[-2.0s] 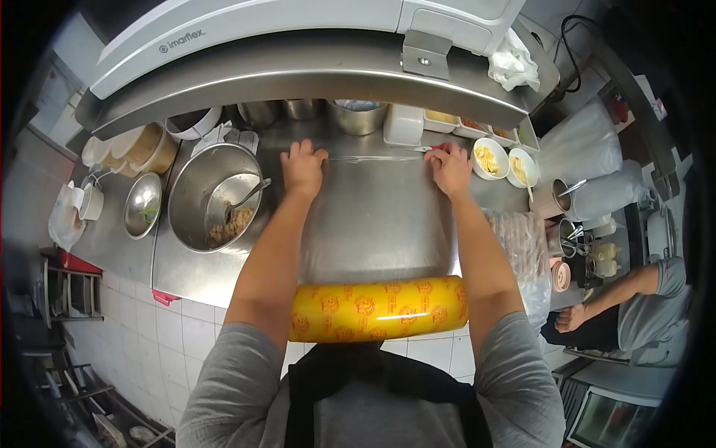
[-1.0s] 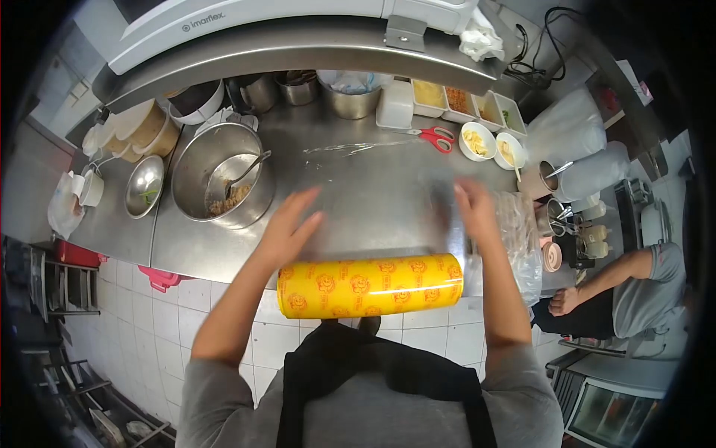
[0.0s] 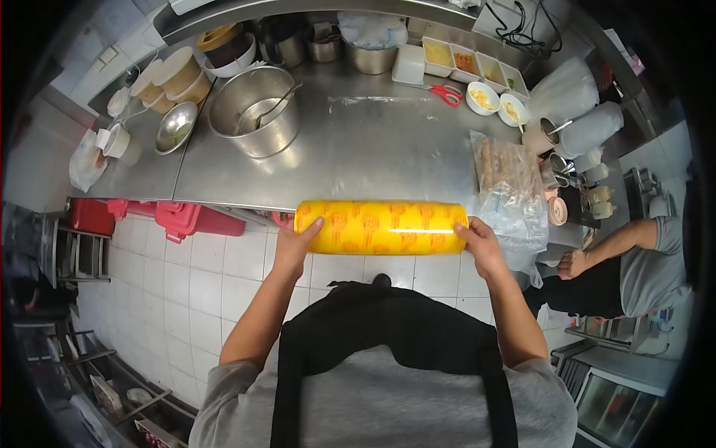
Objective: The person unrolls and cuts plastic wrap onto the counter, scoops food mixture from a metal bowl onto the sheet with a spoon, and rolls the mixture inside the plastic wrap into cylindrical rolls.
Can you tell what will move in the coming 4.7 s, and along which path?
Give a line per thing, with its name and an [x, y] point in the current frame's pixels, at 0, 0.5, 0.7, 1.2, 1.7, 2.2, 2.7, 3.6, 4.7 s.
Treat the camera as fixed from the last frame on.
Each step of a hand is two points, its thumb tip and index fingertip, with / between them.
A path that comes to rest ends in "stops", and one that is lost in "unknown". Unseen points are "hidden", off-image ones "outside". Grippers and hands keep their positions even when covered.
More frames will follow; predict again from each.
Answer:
yellow plastic wrap roll: [380, 227] [374, 246] [372, 247] [367, 252] [371, 253] [368, 265] [371, 268] [373, 262] [161, 152]
clear plastic wrap sheet: [383, 146] [383, 146] [392, 157] [382, 164] [390, 164] stops
red-handled scissors: [441, 92] [441, 92] [441, 92] [441, 92] [434, 98] [445, 129] [479, 259] [412, 232] [452, 119]
left hand: [320, 220]/[317, 215] [319, 230]/[317, 225] [318, 228]/[317, 224] [317, 230]/[315, 228] [327, 239]/[319, 232] [321, 257]/[315, 245] [319, 261]/[314, 247] [318, 261]/[316, 247] [141, 128]/[120, 113]
right hand: [455, 228]/[454, 224] [440, 208]/[442, 203] [406, 138]/[402, 115] [352, 115]/[346, 97] [446, 104]/[450, 100] [459, 148]/[449, 140] [483, 270]/[486, 267] [424, 245]/[426, 236] [457, 123]/[458, 118]

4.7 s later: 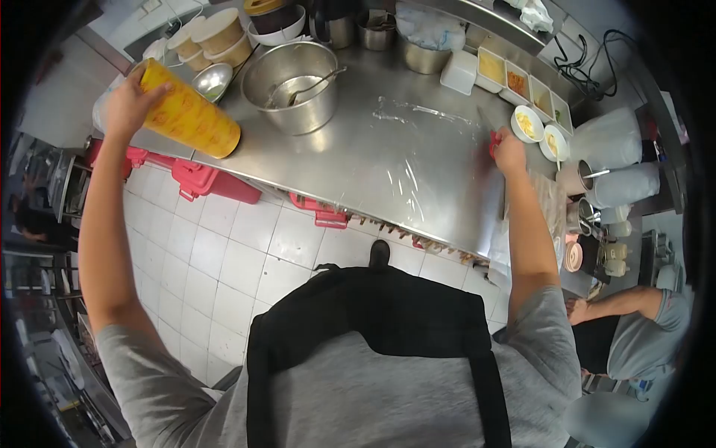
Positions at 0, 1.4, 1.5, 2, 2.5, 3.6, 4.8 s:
large metal mixing bowl: [290, 86] [290, 86] [290, 86] [290, 86] [290, 86] [321, 94] [299, 89]
metal spoon: [314, 85] [314, 85] [314, 85] [314, 85] [314, 85] [308, 117] [433, 146]
portion of brown food mixture: hidden hidden hidden hidden hidden [300, 99] [410, 133]
left hand: [166, 86]/[148, 67] [380, 95]/[379, 96] [379, 96]/[378, 96] [403, 161]/[411, 131] [314, 200]/[311, 164] [265, 99]/[262, 74] [247, 88]/[244, 81]
right hand: [497, 143]/[498, 139] [463, 116]/[467, 111] [464, 119]/[467, 115] [427, 151]/[438, 129] [462, 229]/[486, 208] [320, 127]/[323, 127] [452, 171]/[446, 160]

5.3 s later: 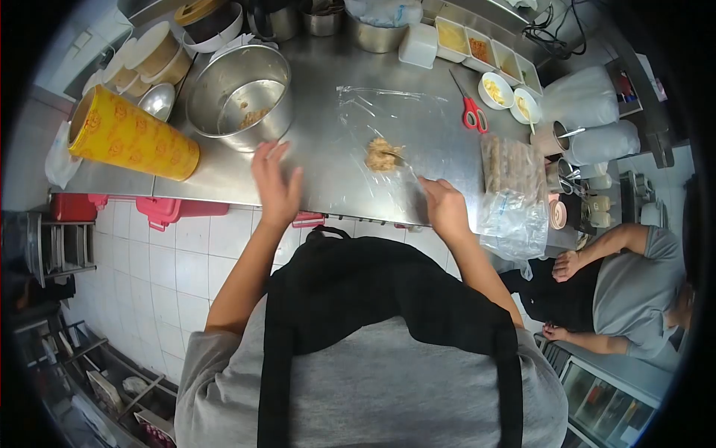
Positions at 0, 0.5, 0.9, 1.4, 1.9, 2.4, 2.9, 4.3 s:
metal spoon: [403, 161] [420, 166] [392, 166] [433, 174] [396, 171] [415, 164] [427, 185] [454, 167]
portion of brown food mixture: [383, 155] [395, 162] [393, 162] [405, 161] [393, 164] [398, 167] [394, 166] [398, 162]
left hand: [299, 170]/[287, 145] [326, 172]/[322, 148] stops
right hand: [429, 192]/[422, 178] [446, 189]/[438, 179] [420, 183]/[414, 177] [454, 197]/[450, 189] [420, 192]/[416, 184] [438, 187]/[432, 180] [448, 200]/[443, 193] [477, 191]/[472, 184]

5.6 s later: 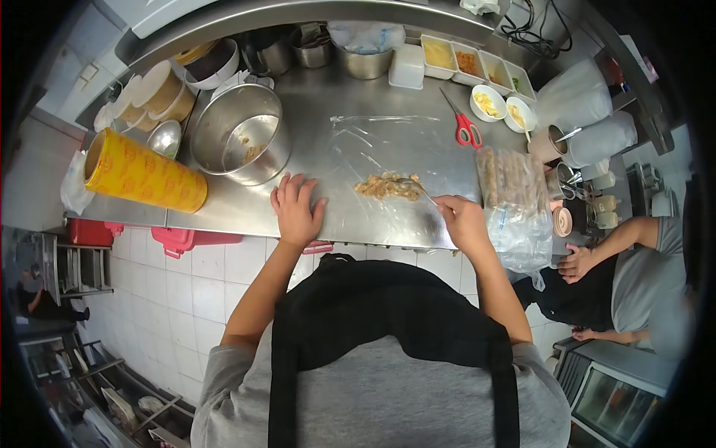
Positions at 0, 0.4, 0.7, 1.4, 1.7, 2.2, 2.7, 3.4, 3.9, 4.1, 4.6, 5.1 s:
clear plastic wrap sheet: [387, 176] [387, 176] [387, 176] [387, 176] [387, 176] [387, 176] [387, 176] [387, 176] [390, 181] [389, 179] [385, 166] [382, 154]
metal spoon: [417, 186] [398, 193] [391, 188] [428, 189] [419, 190] [385, 185] [250, 123] [257, 132] stops
left hand: [323, 202]/[314, 182] [321, 202]/[312, 182] [321, 202]/[312, 182] [320, 201]/[312, 181] [320, 201]/[311, 181] [319, 203]/[311, 183] [306, 253]/[306, 232] [308, 261]/[307, 249] [375, 265]/[382, 240] [403, 234]/[412, 218] [329, 171]/[325, 170] [330, 136]/[334, 126]
right hand: [439, 208]/[433, 202] [419, 206]/[414, 200] [409, 197]/[404, 192] [451, 210]/[448, 204] [444, 209]/[439, 204] [408, 205]/[405, 200] [285, 125]/[272, 120] [449, 261]/[447, 260] [441, 246]/[433, 250] [448, 232]/[440, 238] [453, 175]/[445, 178] [438, 155]/[441, 143]

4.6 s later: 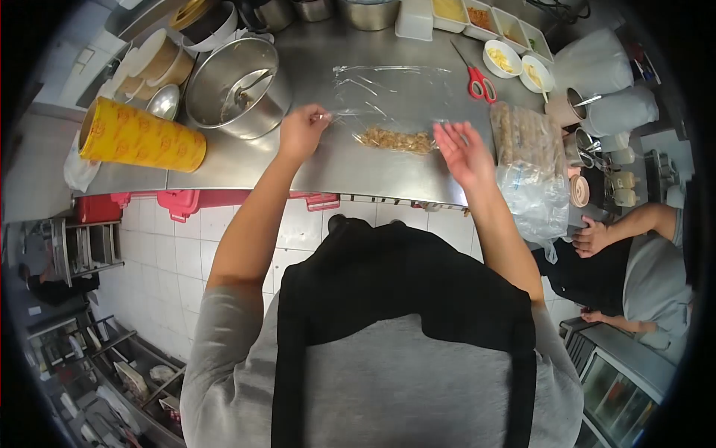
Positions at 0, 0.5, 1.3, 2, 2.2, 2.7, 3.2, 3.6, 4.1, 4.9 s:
clear plastic wrap sheet: [392, 115] [388, 104] stops
portion of brown food mixture: [395, 140] [396, 125] [405, 129] [411, 130] [402, 129] [397, 128] [382, 128] [392, 126] [398, 129] [391, 127]
left hand: [330, 119]/[327, 119] [331, 84]/[336, 75] [398, 140]/[405, 122] [412, 139]/[416, 125] [393, 138]/[398, 121] [387, 137]/[396, 119] [372, 139]/[378, 112] [381, 141]/[386, 118] [394, 139]/[394, 121] [374, 135]/[379, 118]
right hand: [465, 125]/[456, 128] [448, 105]/[451, 93] [414, 136]/[414, 118] [427, 139]/[425, 126] [413, 140]/[414, 124] [404, 138]/[406, 124] [390, 138]/[392, 123] [404, 135]/[404, 116] [407, 137]/[408, 123] [413, 135]/[403, 121]

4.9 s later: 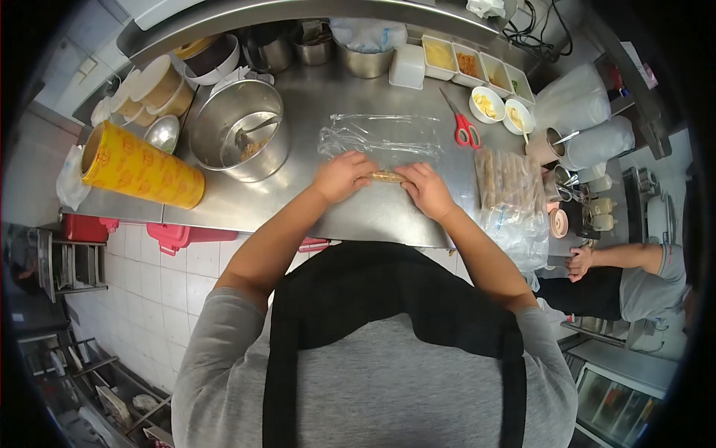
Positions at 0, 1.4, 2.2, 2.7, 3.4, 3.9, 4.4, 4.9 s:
clear plastic wrap sheet: [381, 149] [387, 123] [387, 112] [381, 189] [382, 156] [382, 120] [385, 213] [385, 155]
portion of brown food mixture: [384, 176] [386, 128] [387, 112] [381, 189] [382, 156] [382, 120] [385, 213] [385, 155]
left hand: [369, 184]/[374, 169] [367, 129]/[368, 119] [344, 114]/[344, 109] [330, 197]/[335, 183] [331, 158]/[332, 153] [339, 117]/[340, 115] [336, 213]/[335, 212] [337, 159]/[341, 156]
right hand: [405, 185]/[396, 172] [406, 133]/[403, 124] [433, 113]/[432, 110] [430, 198]/[429, 187] [423, 159]/[427, 159] [421, 129]/[419, 124] [429, 219]/[428, 213] [427, 160]/[424, 159]

